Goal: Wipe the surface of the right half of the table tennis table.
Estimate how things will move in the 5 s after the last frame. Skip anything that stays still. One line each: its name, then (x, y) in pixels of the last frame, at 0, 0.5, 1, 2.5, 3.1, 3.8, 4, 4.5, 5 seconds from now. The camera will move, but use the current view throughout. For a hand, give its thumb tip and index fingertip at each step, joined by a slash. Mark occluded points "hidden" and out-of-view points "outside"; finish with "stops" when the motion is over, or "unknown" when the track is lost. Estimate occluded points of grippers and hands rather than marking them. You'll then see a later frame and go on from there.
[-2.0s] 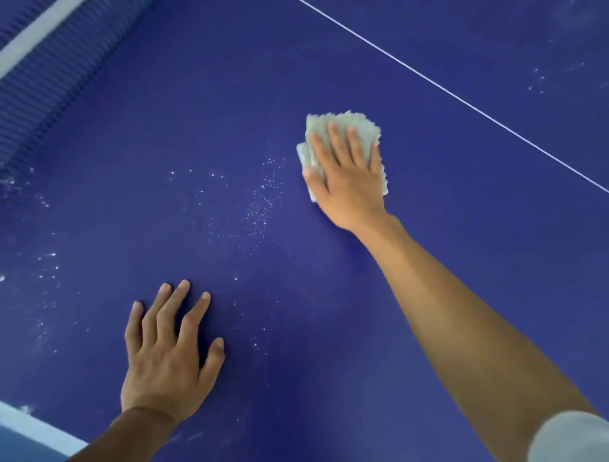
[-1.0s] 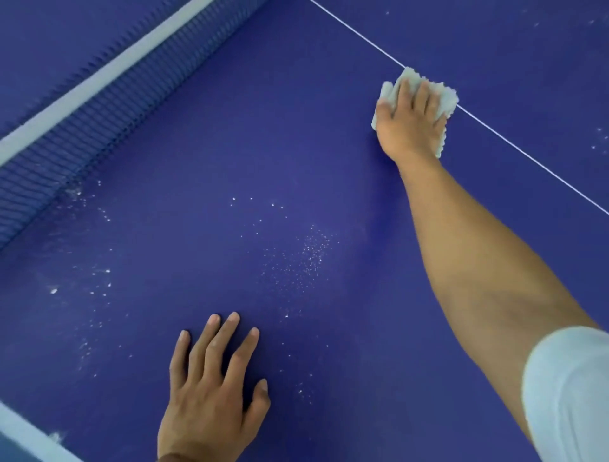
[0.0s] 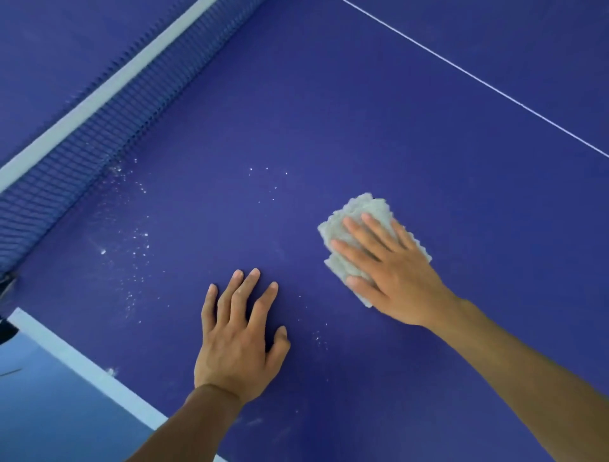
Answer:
light gray cleaning cloth: (369, 246) (358, 359) (359, 384) (287, 327) (332, 441) (251, 432) (320, 447) (155, 390) (301, 326)
left hand: (276, 326)/(267, 287) (278, 327)/(268, 287) (240, 352)/(246, 318) (158, 384)/(160, 346) (166, 383)/(169, 339) (165, 384)/(168, 342) (167, 381)/(167, 343) (84, 395)/(80, 342) (70, 308)/(54, 271)
right hand: (351, 271)/(339, 235) (329, 386)/(323, 340) (325, 399)/(331, 349) (253, 343)/(263, 298) (294, 457)/(308, 401) (212, 452)/(224, 398) (285, 456)/(302, 404) (111, 415)/(132, 361) (266, 312)/(302, 282)

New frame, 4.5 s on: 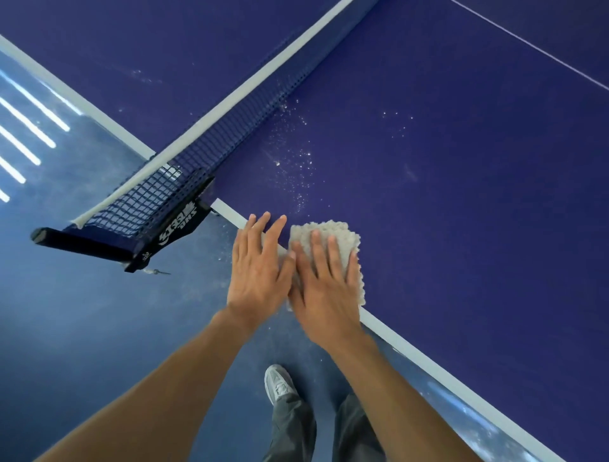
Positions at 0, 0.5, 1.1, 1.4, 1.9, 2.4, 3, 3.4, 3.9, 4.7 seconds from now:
light gray cleaning cloth: (325, 264) (436, 223) (437, 131) (399, 126) (392, 95) (390, 47) (344, 93) (304, 90) (300, 108) (321, 146)
left hand: (287, 253)/(279, 218) (261, 200)/(247, 173) (262, 195)/(251, 174) (263, 193)/(250, 176) (264, 192)/(251, 177) (266, 188)/(251, 180) (264, 188)/(252, 175) (264, 191)/(253, 175) (263, 198)/(255, 174) (233, 187)/(238, 166)
right hand: (294, 278)/(304, 244) (410, 211)/(433, 194) (413, 125)/(427, 110) (379, 139)/(377, 116) (373, 112)/(369, 90) (372, 56)/(369, 37) (335, 118)/(317, 97) (288, 100)/(280, 98) (288, 123)/(274, 112) (303, 160)/(299, 137)

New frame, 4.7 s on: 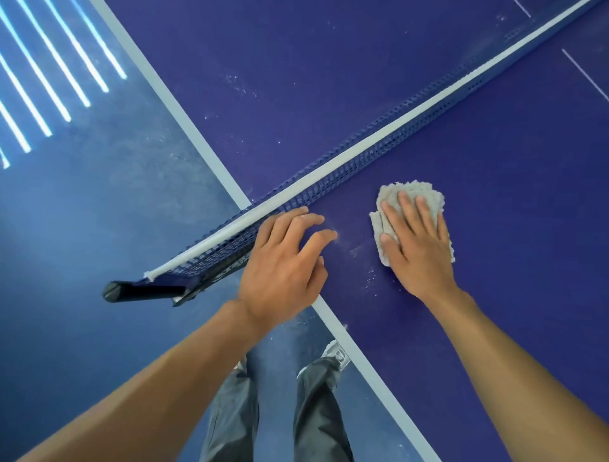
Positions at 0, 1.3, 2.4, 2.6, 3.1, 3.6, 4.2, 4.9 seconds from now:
light gray cleaning cloth: (412, 224) (335, 241) (490, 403) (466, 346) (552, 284) (496, 288) (403, 392) (379, 279)
left hand: (312, 254)/(324, 232) (286, 261)/(283, 211) (305, 276)/(309, 239) (349, 281)/(352, 251) (356, 269)/(365, 247) (354, 266)/(363, 245) (357, 266)/(365, 245) (248, 285)/(257, 260)
right hand: (388, 233)/(388, 202) (305, 259)/(309, 222) (463, 390)/(484, 366) (439, 331)/(463, 309) (529, 268)/(555, 255) (465, 292)/(473, 263) (369, 396)/(385, 359) (339, 275)/(366, 246)

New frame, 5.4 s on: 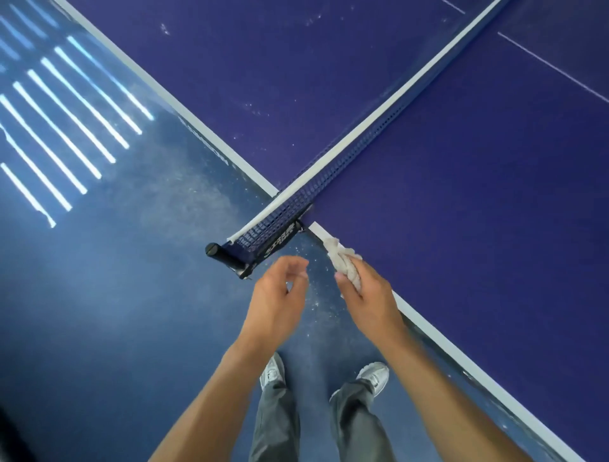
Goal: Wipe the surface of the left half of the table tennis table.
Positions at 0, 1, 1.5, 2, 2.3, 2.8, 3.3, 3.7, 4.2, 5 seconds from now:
light gray cleaning cloth: (344, 263) outside outside outside (171, 64) (255, 147) (278, 136) (297, 155) (317, 146) (382, 92)
left hand: (302, 274)/(311, 263) outside outside (27, 2)/outside (90, 40)/(107, 49) (190, 88)/(200, 94) (229, 66)/(238, 67) (242, 72)/(251, 71) stops
right hand: (340, 275)/(340, 254) outside (49, 57)/(56, 60) outside (180, 61)/(180, 66) (227, 136)/(257, 148) (265, 124)/(296, 132) (286, 141)/(318, 151) (302, 132)/(331, 145) (369, 79)/(399, 87)

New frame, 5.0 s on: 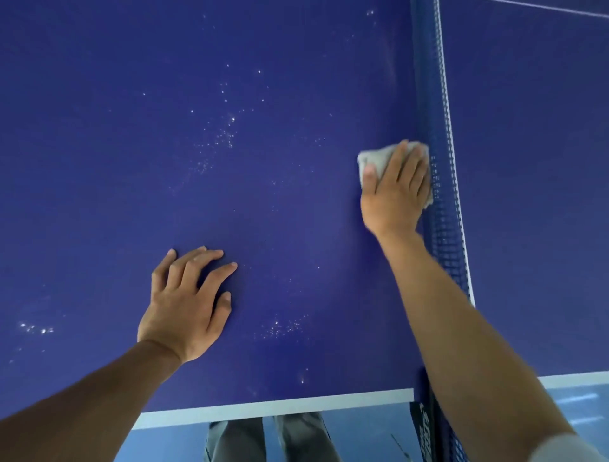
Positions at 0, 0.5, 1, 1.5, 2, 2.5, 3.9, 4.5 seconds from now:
light gray cleaning cloth: (397, 173) (366, 170) (337, 77) (360, 10) outside (350, 39) (350, 92) (366, 165)
right hand: (373, 169)/(407, 151) (345, 189)/(360, 159) (311, 92)/(329, 65) (314, 16)/outside (352, 1)/outside (329, 33)/(336, 47) (328, 96)/(340, 65) (345, 173)/(360, 141)

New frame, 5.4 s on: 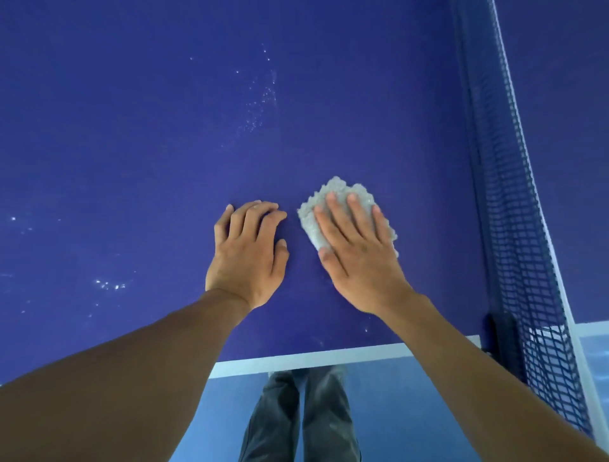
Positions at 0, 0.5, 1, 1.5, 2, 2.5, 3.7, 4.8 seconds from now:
light gray cleaning cloth: (346, 220) (393, 312) (426, 318) (409, 302) (332, 262) (297, 253) (268, 120) outside
left hand: (277, 240)/(277, 217) (273, 238)/(274, 215) (216, 286)/(217, 253) (217, 281)/(221, 253) (212, 278)/(218, 249) (214, 280)/(220, 250) (195, 203)/(187, 183) (183, 178)/(179, 158)
right hand: (329, 245)/(327, 209) (369, 318)/(390, 281) (396, 318)/(423, 285) (385, 308)/(406, 273) (319, 289)/(307, 252) (287, 281)/(277, 242) (256, 142)/(242, 107) outside

